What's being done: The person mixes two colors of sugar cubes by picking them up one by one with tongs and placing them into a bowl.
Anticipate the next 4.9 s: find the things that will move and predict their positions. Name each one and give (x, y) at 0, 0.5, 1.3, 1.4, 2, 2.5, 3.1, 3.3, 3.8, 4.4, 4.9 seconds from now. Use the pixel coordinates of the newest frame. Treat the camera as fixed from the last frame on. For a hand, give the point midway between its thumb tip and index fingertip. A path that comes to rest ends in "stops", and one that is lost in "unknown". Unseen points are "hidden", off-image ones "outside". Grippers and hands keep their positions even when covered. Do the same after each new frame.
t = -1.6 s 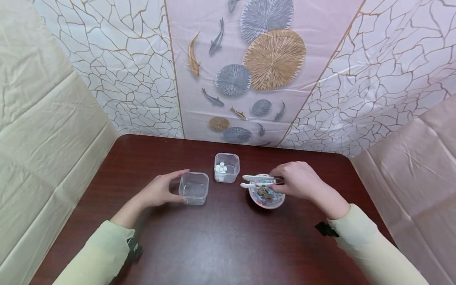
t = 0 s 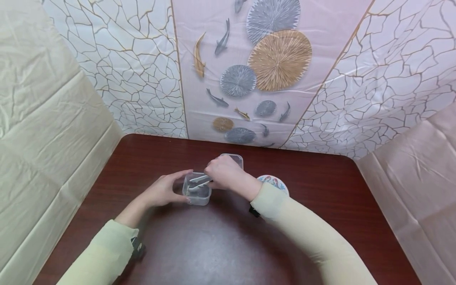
small white tongs: (202, 182) (202, 186) (199, 184) (199, 184) (204, 182) (201, 183) (203, 180) (209, 179) (226, 176) (267, 175) (284, 186)
brown sugar cube: hidden hidden hidden hidden hidden hidden (192, 184) (195, 182) (209, 178) (249, 174) (267, 185)
right hand: (217, 180) (218, 184) (215, 180) (216, 181) (221, 180) (216, 179) (221, 180) (226, 180) (246, 178) (286, 181) (303, 191)

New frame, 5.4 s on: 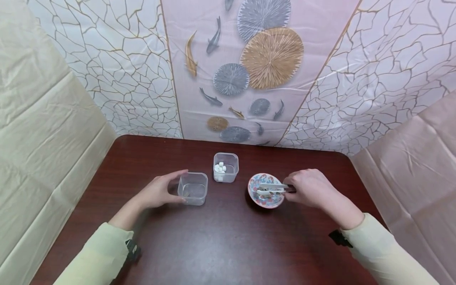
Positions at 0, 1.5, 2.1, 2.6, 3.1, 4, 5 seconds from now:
small white tongs: (276, 188) (202, 182) (195, 185) (195, 180) (193, 184) (201, 178) (256, 175)
brown sugar cube: hidden hidden hidden hidden hidden (188, 181) (239, 175)
right hand: (293, 191) (220, 180) (212, 181) (210, 178) (208, 181) (220, 178) (274, 180)

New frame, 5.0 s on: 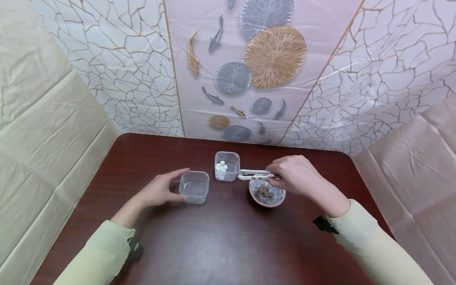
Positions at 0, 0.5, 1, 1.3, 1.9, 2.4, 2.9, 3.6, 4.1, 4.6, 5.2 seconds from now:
small white tongs: (257, 174) (282, 181) (287, 185) (286, 183) (242, 177) (213, 177) (205, 180) (202, 182) (199, 176) (202, 182) (197, 177)
brown sugar cube: (240, 174) (265, 180) (270, 186) hidden hidden hidden hidden hidden hidden hidden hidden
right hand: (276, 179) (299, 185) (304, 190) (302, 188) (259, 180) (233, 177) (222, 179) (218, 178) (217, 176) (218, 177) (213, 177)

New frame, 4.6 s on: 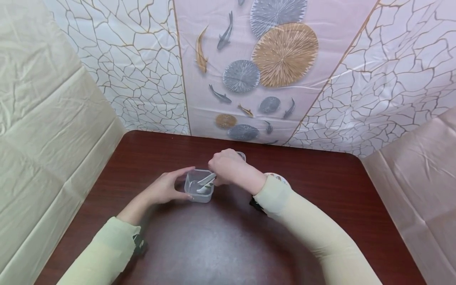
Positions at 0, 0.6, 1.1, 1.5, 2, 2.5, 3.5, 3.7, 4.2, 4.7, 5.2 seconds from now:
small white tongs: (207, 181) (203, 177) (206, 178) (202, 181) (204, 178) (229, 175) (286, 185) (287, 190) (286, 190) (261, 180) (226, 178)
brown sugar cube: hidden hidden hidden hidden (193, 182) (213, 176) (268, 185) (269, 190) hidden hidden hidden
right hand: (224, 177) (219, 176) (223, 178) (217, 179) (222, 178) (247, 176) (300, 189) (303, 193) (301, 193) (276, 183) (245, 178)

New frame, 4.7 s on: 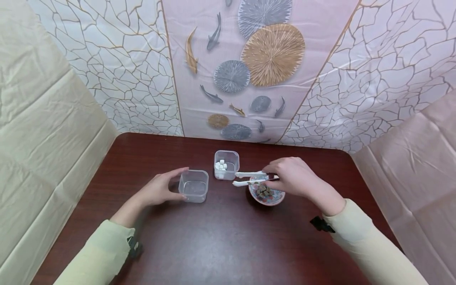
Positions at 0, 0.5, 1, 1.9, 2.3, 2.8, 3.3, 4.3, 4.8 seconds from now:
small white tongs: (254, 178) (219, 177) (201, 180) (195, 183) (195, 178) (197, 184) (196, 179) (199, 182) (197, 179)
right hand: (269, 180) (238, 177) (220, 178) (212, 180) (211, 176) (213, 181) (213, 177) stops

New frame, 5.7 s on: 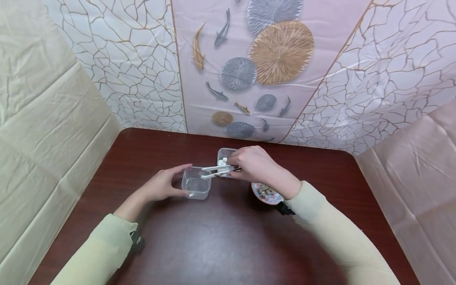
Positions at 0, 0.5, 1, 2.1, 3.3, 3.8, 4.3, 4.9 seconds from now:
small white tongs: (219, 170) (235, 171) (267, 174) (246, 176) (196, 182) (197, 177) (203, 175) (221, 172)
brown sugar cube: (202, 173) (218, 173) (249, 175) hidden hidden hidden hidden hidden
brown sugar cube: hidden hidden hidden hidden hidden (186, 182) (190, 180) (205, 174)
right hand: (238, 170) (255, 171) (284, 177) (261, 177) (212, 179) (212, 175) (220, 174) (239, 172)

